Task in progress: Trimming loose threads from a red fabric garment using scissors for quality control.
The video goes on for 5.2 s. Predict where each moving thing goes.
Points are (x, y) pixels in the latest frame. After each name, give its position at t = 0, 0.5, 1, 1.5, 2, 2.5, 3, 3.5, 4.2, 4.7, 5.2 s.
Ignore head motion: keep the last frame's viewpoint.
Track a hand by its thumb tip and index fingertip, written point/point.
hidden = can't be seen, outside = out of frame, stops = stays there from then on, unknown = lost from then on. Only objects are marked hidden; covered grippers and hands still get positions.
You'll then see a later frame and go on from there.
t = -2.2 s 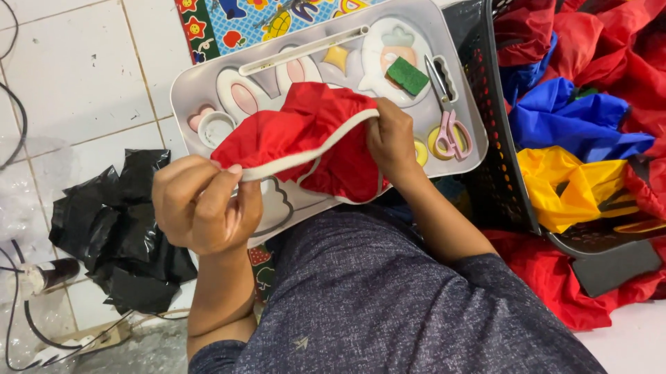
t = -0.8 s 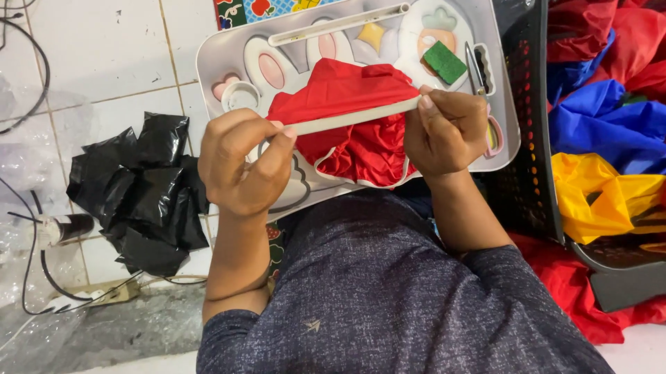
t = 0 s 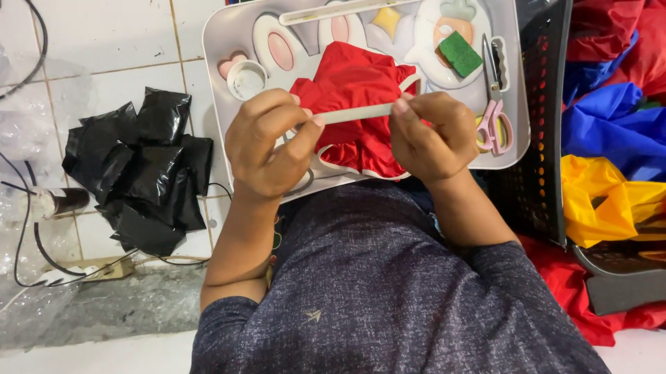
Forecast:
red garment with white elastic trim: (356, 107) (342, 113) (349, 116) (355, 116) (366, 83) (362, 90) (356, 95) (348, 93) (362, 89) (366, 91) (357, 93)
left hand: (315, 104)/(319, 126) (280, 128)/(290, 141) (298, 96)/(308, 114) (320, 104)/(327, 104) (337, 108)/(365, 107) (346, 111)/(358, 110) (338, 98)/(345, 104) (299, 77)/(306, 81) (325, 81)/(321, 99) (321, 91)/(326, 103) (349, 102)/(349, 115)
right hand: (400, 100)/(396, 108) (417, 96)/(413, 107) (411, 83)/(406, 89) (414, 77)/(413, 77) (344, 108)/(351, 110) (328, 114)/(330, 113) (355, 111)/(381, 93) (354, 123)/(363, 93) (425, 78)/(431, 86) (452, 87)/(448, 99) (396, 97)/(392, 105)

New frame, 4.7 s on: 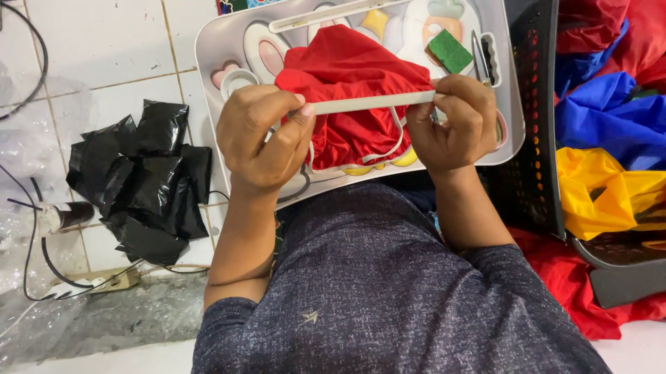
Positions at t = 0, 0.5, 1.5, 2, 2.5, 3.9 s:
red garment with white elastic trim: (352, 97) (343, 99) (353, 104) (346, 102) (353, 105) (347, 110)
left hand: (306, 99)/(313, 110) (334, 109)/(336, 121) (304, 100)/(311, 111) (335, 103)/(339, 122) (323, 96)/(323, 97) (319, 94)/(319, 102)
right hand: (437, 88)/(435, 100) (383, 101)/(379, 109) (440, 103)/(437, 114) (388, 102)/(384, 109) (422, 97)/(424, 101) (409, 93)/(401, 98)

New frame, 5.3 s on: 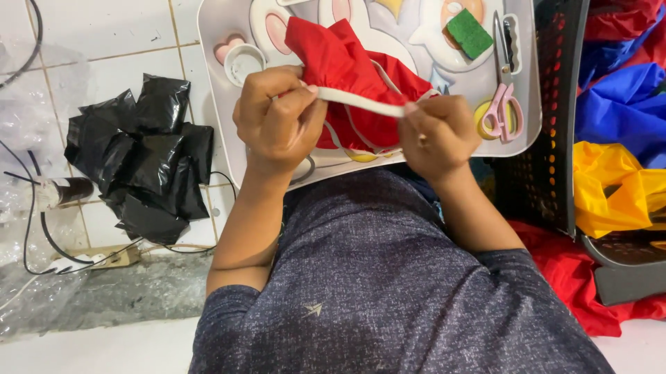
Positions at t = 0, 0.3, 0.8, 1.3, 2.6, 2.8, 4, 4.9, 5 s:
red garment with white elastic trim: (354, 85) (352, 87) (348, 87) (357, 87) (373, 74) (370, 73) (389, 76) (389, 87) (390, 87)
left hand: (307, 75)/(309, 95) (318, 77)/(303, 91) (333, 93)/(316, 100) (296, 89)/(302, 95) (337, 79)/(341, 98) (354, 78)/(352, 93) (377, 84)/(364, 96) (360, 81)/(361, 98) (363, 80)/(368, 97)
right hand: (408, 105)/(411, 111) (407, 97)/(438, 83) (366, 126)/(391, 39) (436, 91)/(422, 97) (452, 86)/(440, 95) (406, 104)/(414, 102) (442, 92)/(457, 93) (454, 75)/(447, 86) (434, 81)/(427, 90)

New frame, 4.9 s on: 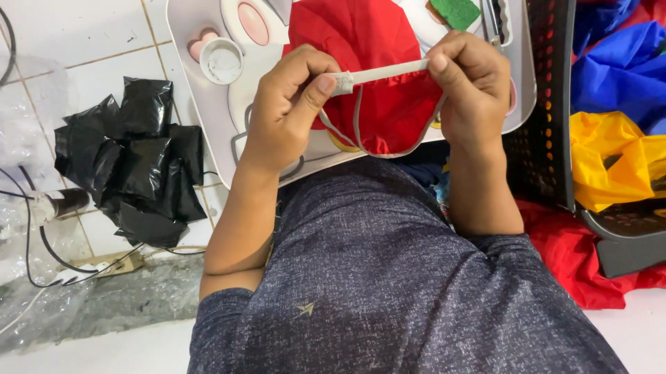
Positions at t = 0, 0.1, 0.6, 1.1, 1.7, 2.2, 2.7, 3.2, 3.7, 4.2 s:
red garment with white elastic trim: (366, 75) (367, 75) (364, 64) (362, 48) (339, 52) (334, 59) (336, 61) (333, 56) (327, 39) (343, 33)
pink-handled scissors: (493, 36) (493, 36) (498, 46) (500, 53) (483, 57) (434, 55) (395, 61) (399, 40) (403, 32) (500, 29)
left hand: (332, 73)/(337, 90) (334, 71)/(344, 88) (308, 30)/(318, 39) outside/(345, 1) outside/(344, 1) (332, 17)/(343, 13) (329, 18)/(340, 17) (334, 19)/(342, 20) outside/(319, 2) outside/(318, 1)
right hand: (435, 56)/(430, 68) (415, 64)/(409, 74) (485, 78)/(500, 83) (488, 108)/(508, 107) (468, 141)/(473, 113) (427, 135)/(464, 103) (419, 133)/(452, 111) (431, 112)/(458, 109) (447, 111)/(480, 115) (510, 118)/(535, 99)

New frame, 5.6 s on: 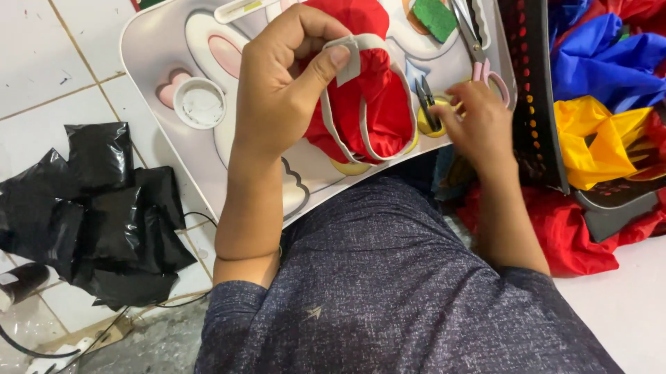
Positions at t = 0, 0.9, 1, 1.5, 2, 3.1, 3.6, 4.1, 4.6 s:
red garment with white elastic trim: (364, 91) (366, 89) (358, 88) (351, 96) (348, 100) (346, 85) (327, 98) (305, 113) (302, 120)
pink-handled scissors: (478, 54) (478, 54) (478, 54) (478, 54) (478, 54) (476, 54) (504, 93) (435, 81) (420, 77)
black thread snips: (428, 104) (439, 82) (415, 74) (387, 65) (384, 66) (427, 107) stops
left hand: (348, 46)/(349, 46) (349, 48)/(343, 43) (348, 48)/(343, 45) (354, 59)/(350, 59) (354, 60)/(350, 62) (329, 41)/(326, 40) (318, 31)/(318, 28) (297, 55)/(306, 45) (318, 56)/(317, 57)
right hand: (432, 106)/(451, 99) (426, 103)/(443, 63) (409, 96)/(423, 52) (391, 88)/(399, 51) (388, 86)/(396, 51) (479, 100)/(489, 83) (510, 133)/(501, 122) (402, 157)/(460, 109) (399, 138)/(456, 108)

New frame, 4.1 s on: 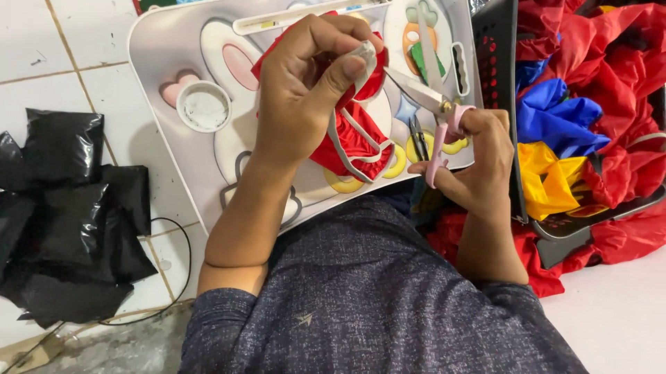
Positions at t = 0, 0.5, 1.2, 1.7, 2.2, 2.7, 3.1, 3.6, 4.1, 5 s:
pink-handled scissors: (445, 107) (431, 102) (435, 106) (432, 107) (435, 100) (426, 104) (448, 101) (444, 110) (432, 108) (425, 99)
left hand: (358, 61)/(357, 56) (368, 67)/(363, 68) (374, 72)/(368, 76) (370, 72)/(365, 82) (373, 65)/(374, 68) (371, 68)/(379, 54) (375, 66)/(377, 60) (376, 51)/(370, 47) (371, 50)/(372, 66) (359, 47)/(362, 30)
right hand: (404, 173)/(458, 136) (402, 156)/(455, 135) (405, 154)/(461, 141) (404, 156)/(457, 139) (406, 146)/(453, 140) (398, 163)/(446, 133) (417, 144)/(454, 133) (411, 163)/(458, 143) (405, 156)/(452, 147) (399, 152)/(445, 133)

